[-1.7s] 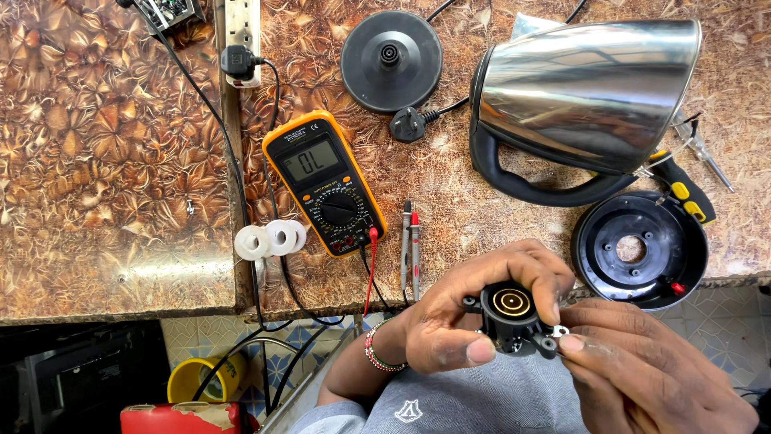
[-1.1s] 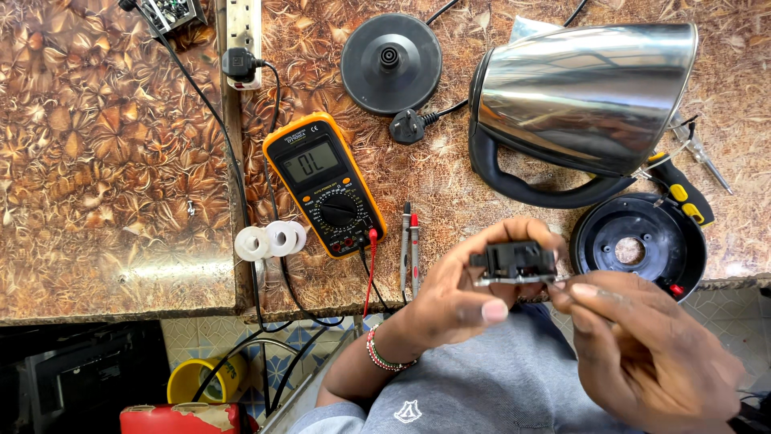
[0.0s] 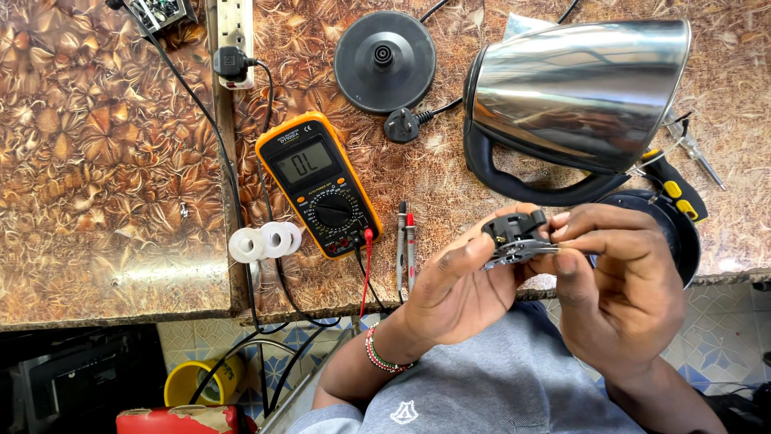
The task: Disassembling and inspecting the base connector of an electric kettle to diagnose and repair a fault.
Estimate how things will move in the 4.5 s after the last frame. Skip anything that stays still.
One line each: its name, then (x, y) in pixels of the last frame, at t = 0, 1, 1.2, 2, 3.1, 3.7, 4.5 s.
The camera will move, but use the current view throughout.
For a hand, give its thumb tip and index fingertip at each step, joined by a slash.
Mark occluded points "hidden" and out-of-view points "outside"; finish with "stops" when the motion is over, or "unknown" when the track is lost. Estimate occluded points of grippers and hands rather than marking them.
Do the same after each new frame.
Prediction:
black kettle base connector with metal plate: (518, 239) (506, 326) (505, 323) (490, 268) (496, 273) (484, 307) (448, 335)
small thin metal blade: (548, 250) (559, 347) (560, 351) (537, 277) (527, 273) (497, 309) (498, 324)
left hand: (484, 245)/(539, 214) (482, 365)/(547, 322) (478, 358)/(546, 310) (491, 292)/(511, 234) (522, 309)/(475, 204) (454, 293)/(510, 298) (434, 371)/(481, 293)
right hand: (571, 255)/(575, 247) (562, 370)/(568, 356) (570, 371)/(577, 354) (567, 288)/(565, 273) (548, 284)/(557, 268) (531, 318)/(523, 304) (547, 350)/(524, 318)

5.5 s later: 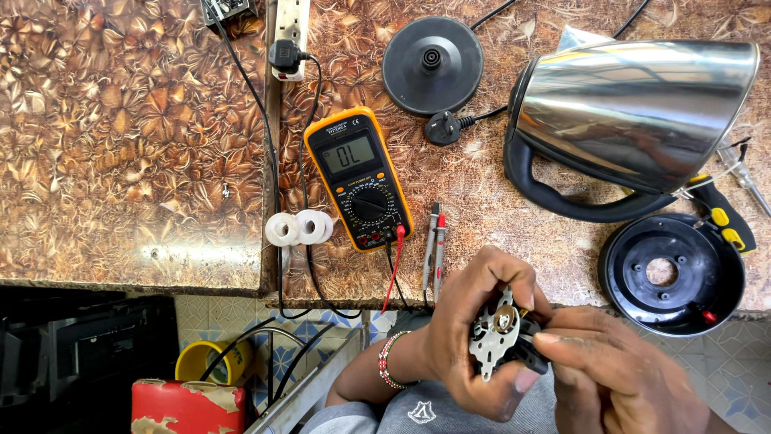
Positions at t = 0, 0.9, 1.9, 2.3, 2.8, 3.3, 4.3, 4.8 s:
black kettle base connector with metal plate: (505, 336) (508, 348) (510, 350) (509, 351) (513, 354) (513, 357) (524, 360) (528, 353)
left hand: (528, 373)/(525, 298) (535, 386)/(530, 308) (535, 391)/(533, 314) (534, 394)/(534, 315) (542, 399)/(538, 315) (539, 401)/(538, 323) (552, 406)/(549, 323) (558, 399)/(554, 321)
right hand: (568, 355)/(548, 336) (570, 376)/(555, 350) (568, 375)/(555, 354) (569, 379)/(559, 356) (579, 381)/(564, 350) (580, 379)/(557, 363) (586, 371)/(567, 350) (590, 366)/(565, 344)

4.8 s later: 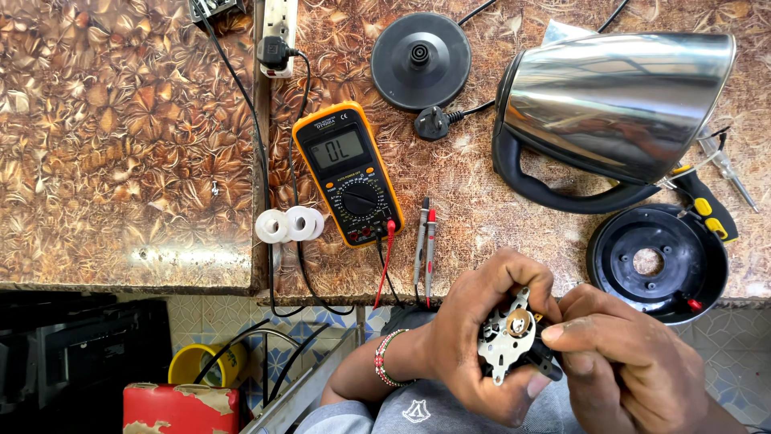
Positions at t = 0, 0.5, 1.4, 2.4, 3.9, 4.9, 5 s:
left hand: (543, 382)/(539, 306) (541, 373)/(533, 300) (539, 373)/(533, 301) (542, 376)/(536, 306) (542, 365)/(536, 300) (533, 373)/(534, 304) (532, 370)/(533, 304)

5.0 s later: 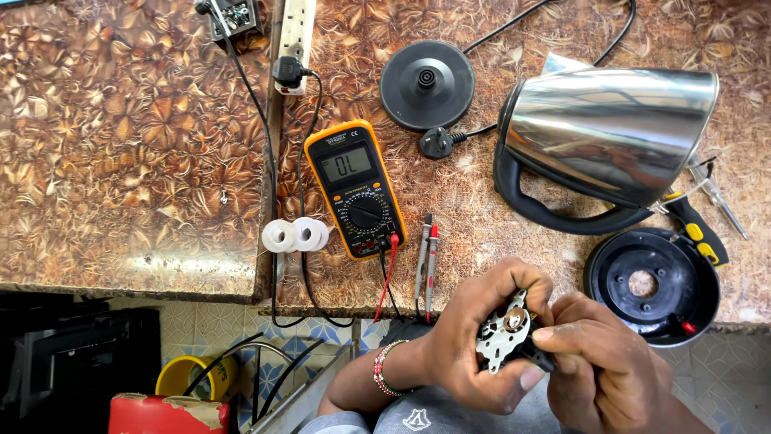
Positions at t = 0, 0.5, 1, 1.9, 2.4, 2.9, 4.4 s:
black kettle base connector with metal plate: (510, 334) (507, 330) (507, 312) (516, 288) (511, 293) stops
left hand: (536, 371)/(537, 311) (534, 366)/(535, 307) (537, 347)/(532, 288) (543, 315)/(535, 265) (537, 322)/(530, 267) (549, 316)/(534, 265) (542, 328)/(545, 275)
right hand: (565, 355)/(542, 332) (563, 352)/(542, 324) (564, 333)/(545, 306) (568, 307)/(548, 284) (565, 302)/(552, 285) (563, 302)/(557, 281) (572, 314)/(549, 294)

